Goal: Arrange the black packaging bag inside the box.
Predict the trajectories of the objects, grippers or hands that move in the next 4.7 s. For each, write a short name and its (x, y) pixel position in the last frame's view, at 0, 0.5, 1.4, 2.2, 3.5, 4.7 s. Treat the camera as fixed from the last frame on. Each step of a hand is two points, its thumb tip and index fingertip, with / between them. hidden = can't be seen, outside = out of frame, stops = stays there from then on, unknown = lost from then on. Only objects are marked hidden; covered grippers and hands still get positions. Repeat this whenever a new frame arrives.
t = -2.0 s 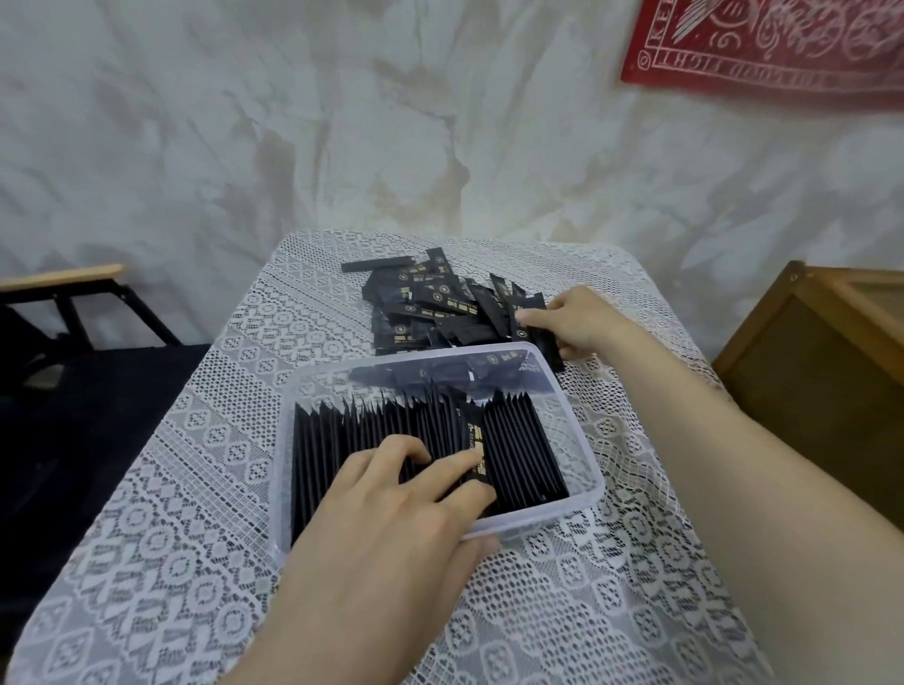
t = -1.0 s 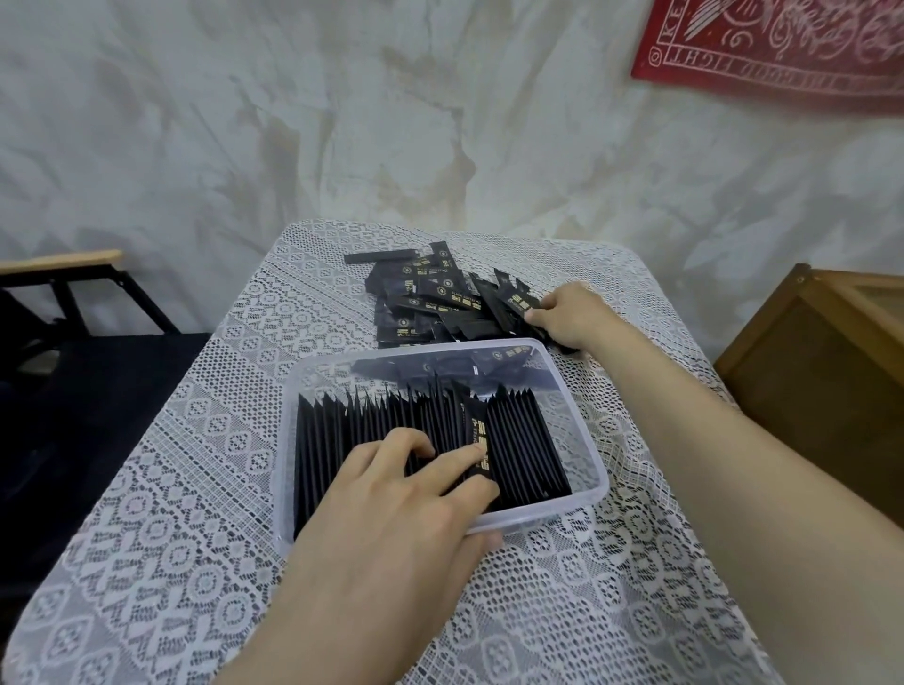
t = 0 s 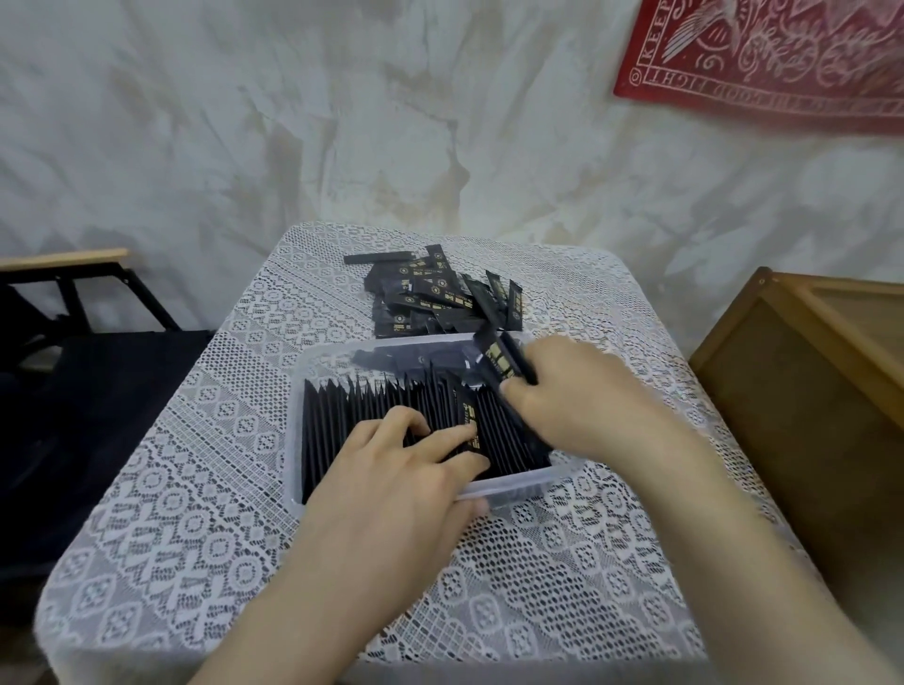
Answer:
small bunch of black packets: (508, 364) (485, 398) (488, 413) (488, 416) hidden hidden
left hand: (478, 509)/(469, 471) (485, 500)/(469, 473) (483, 498)/(470, 431) (482, 502)/(472, 439) (484, 501)/(473, 458) (482, 502)/(466, 471)
right hand: (504, 376)/(520, 395) (487, 396)/(508, 424) (499, 396)/(499, 406) (505, 432)/(484, 446) (521, 366)/(532, 368) (492, 334)/(498, 331)

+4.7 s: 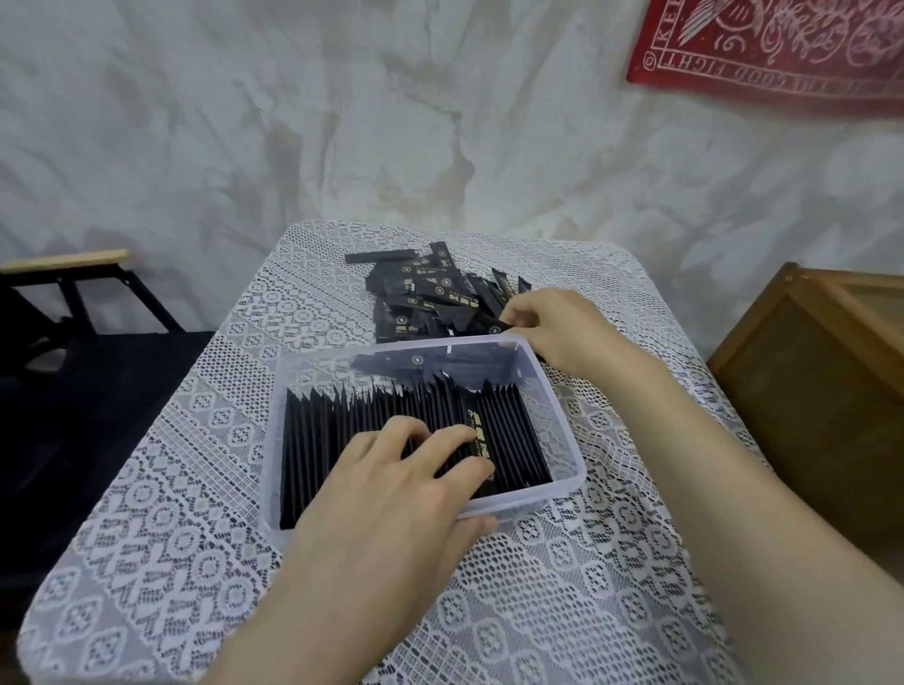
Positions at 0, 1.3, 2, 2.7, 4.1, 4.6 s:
clear plastic box of black packets: (420, 435) (369, 438) stops
small bunch of black packets: hidden (537, 365) (452, 413) (456, 423) (476, 431) (476, 431)
small bunch of black packets: hidden hidden hidden (508, 307) (514, 291) (512, 285)
left hand: (487, 521)/(471, 485) (445, 518)/(433, 477) (448, 522)/(436, 470) (445, 520)/(446, 446) (464, 524)/(457, 480) (463, 528)/(456, 482)
right hand: (498, 336)/(505, 334) (527, 366)/(520, 374) (442, 392)/(475, 403) (478, 412)/(465, 422) (491, 300)/(521, 300) (537, 303)/(529, 300)

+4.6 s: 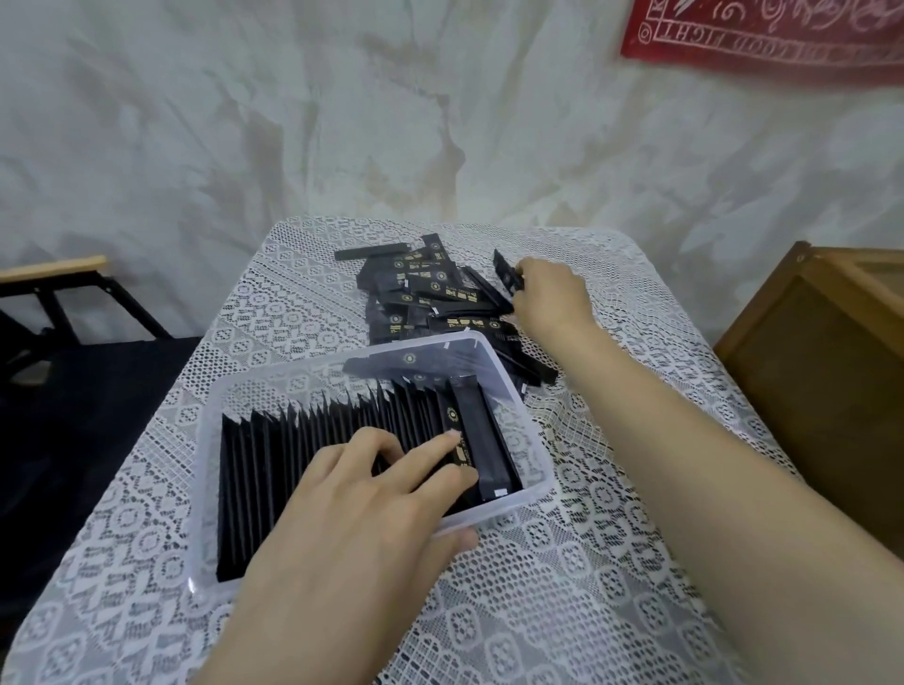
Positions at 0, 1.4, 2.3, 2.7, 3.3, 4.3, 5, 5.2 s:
small bunch of black packets: (510, 277) (451, 357) (476, 382) (494, 427) (501, 424) hidden hidden hidden
left hand: (471, 541)/(462, 490) (459, 533)/(444, 484) (460, 544)/(446, 486) (461, 541)/(447, 479) (478, 530)/(464, 446) (511, 538)/(508, 433) (507, 531)/(487, 476) (505, 530)/(483, 476)
right hand: (536, 294)/(527, 291) (451, 372)/(473, 358) (483, 366)/(491, 364) (483, 394)/(476, 378) (497, 404)/(481, 343) (492, 418)/(485, 399) (497, 356)/(503, 348) (478, 339)/(489, 342)

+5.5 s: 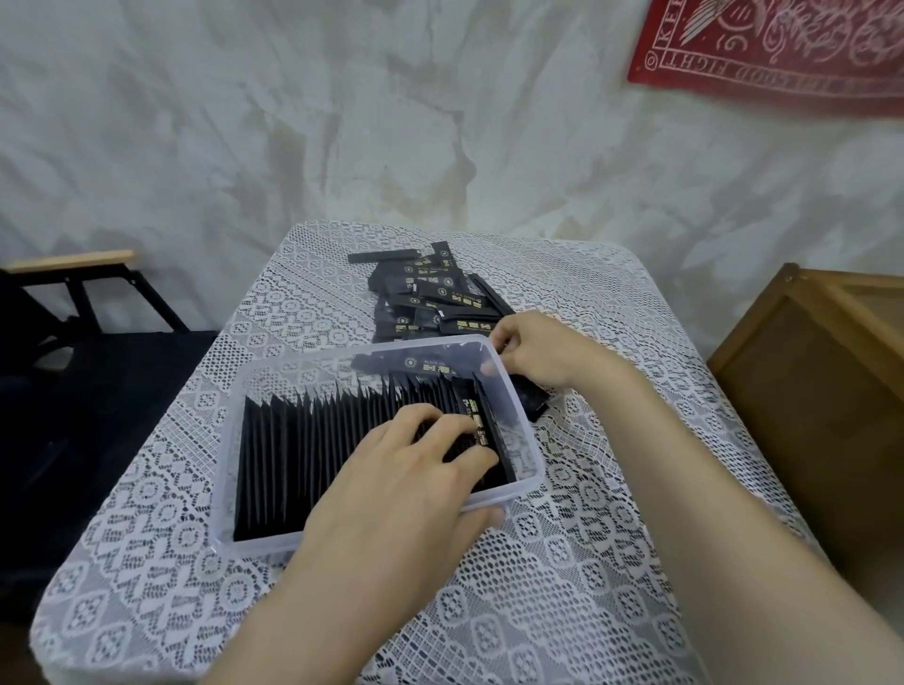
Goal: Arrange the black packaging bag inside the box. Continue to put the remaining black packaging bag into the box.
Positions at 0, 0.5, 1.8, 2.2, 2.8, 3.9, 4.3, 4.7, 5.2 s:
clear plastic box of black packets: (374, 438) (374, 438) (374, 438) (374, 438) (380, 440) (424, 491) (409, 486) (398, 476) (398, 476)
small bunch of black packets: (525, 391) (535, 323) (491, 414) (499, 421) hidden hidden hidden hidden hidden
left hand: (498, 517)/(479, 467) (490, 518)/(478, 461) (488, 518)/(480, 448) (483, 537)/(468, 451) (492, 508)/(479, 396) (360, 590)/(358, 530) (360, 619)/(321, 584) (358, 587)/(323, 561) (355, 603)/(314, 576)
right hand: (477, 368)/(488, 357) (517, 300)/(521, 311) (494, 418)/(484, 422) (499, 403)/(478, 385) (507, 422)/(502, 341) (556, 492)/(552, 424) (486, 413)/(492, 331) (450, 404)/(458, 360) (448, 403)/(457, 393)

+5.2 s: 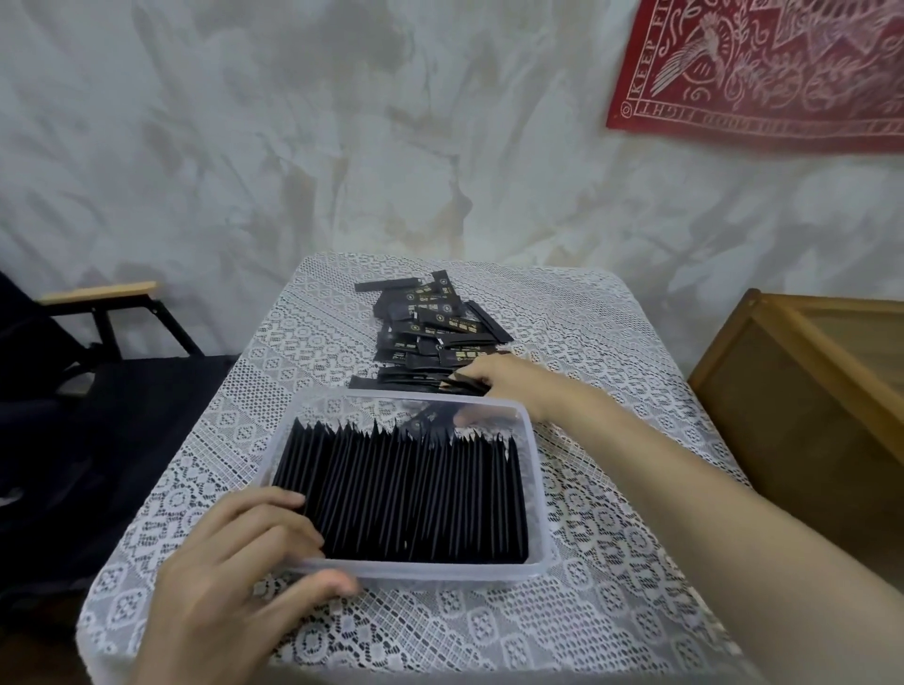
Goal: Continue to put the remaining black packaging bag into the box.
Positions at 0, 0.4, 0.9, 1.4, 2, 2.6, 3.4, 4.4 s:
loose pile of black packets: (431, 336) (431, 336) (431, 336) (431, 336) (430, 346) (434, 357) (457, 357) (446, 356)
small bunch of black packets: (459, 380) (461, 359) (461, 371) (486, 357) (491, 371) (491, 371) hidden hidden
left hand: (365, 589)/(328, 570) (361, 590)/(328, 571) (361, 577)/(331, 548) (357, 580)/(333, 547) (320, 388)/(336, 368) (303, 396)/(331, 381) (317, 404)/(350, 388) (323, 403)/(347, 395)
right hand: (446, 419)/(455, 410) (458, 395)/(462, 393) (456, 410)/(453, 398) (469, 390)/(467, 381) (420, 307)/(433, 296) (430, 319)/(427, 324) (493, 393)/(478, 362) (490, 374)/(489, 358)

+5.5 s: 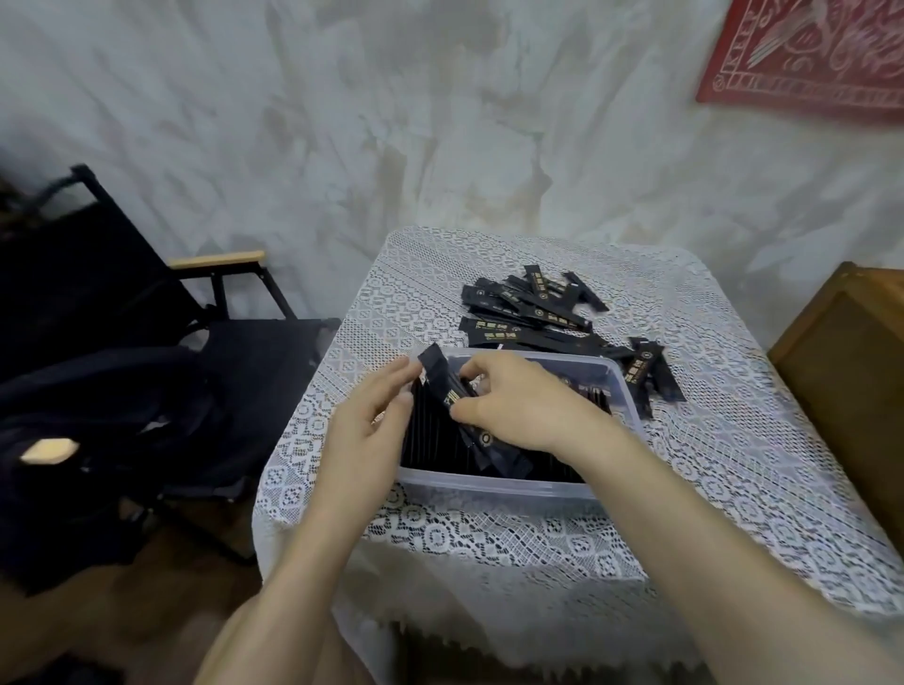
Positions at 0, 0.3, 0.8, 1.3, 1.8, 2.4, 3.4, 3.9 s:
small bunch of black packets: (466, 410) (458, 402) (458, 415) (455, 424) (453, 427) (453, 430) (456, 411) (438, 412)
left hand: (407, 390)/(425, 360) (406, 391)/(423, 363) (413, 394)/(423, 365) (432, 402)/(424, 358) (434, 402)/(431, 360) (431, 410)/(415, 352) stops
right hand: (449, 403)/(456, 395) (446, 405)/(453, 387) (439, 415)/(449, 378) (443, 399)/(443, 384) (429, 400)/(445, 413) (436, 393)/(444, 411) (454, 363)/(466, 380) (430, 384)/(453, 406)

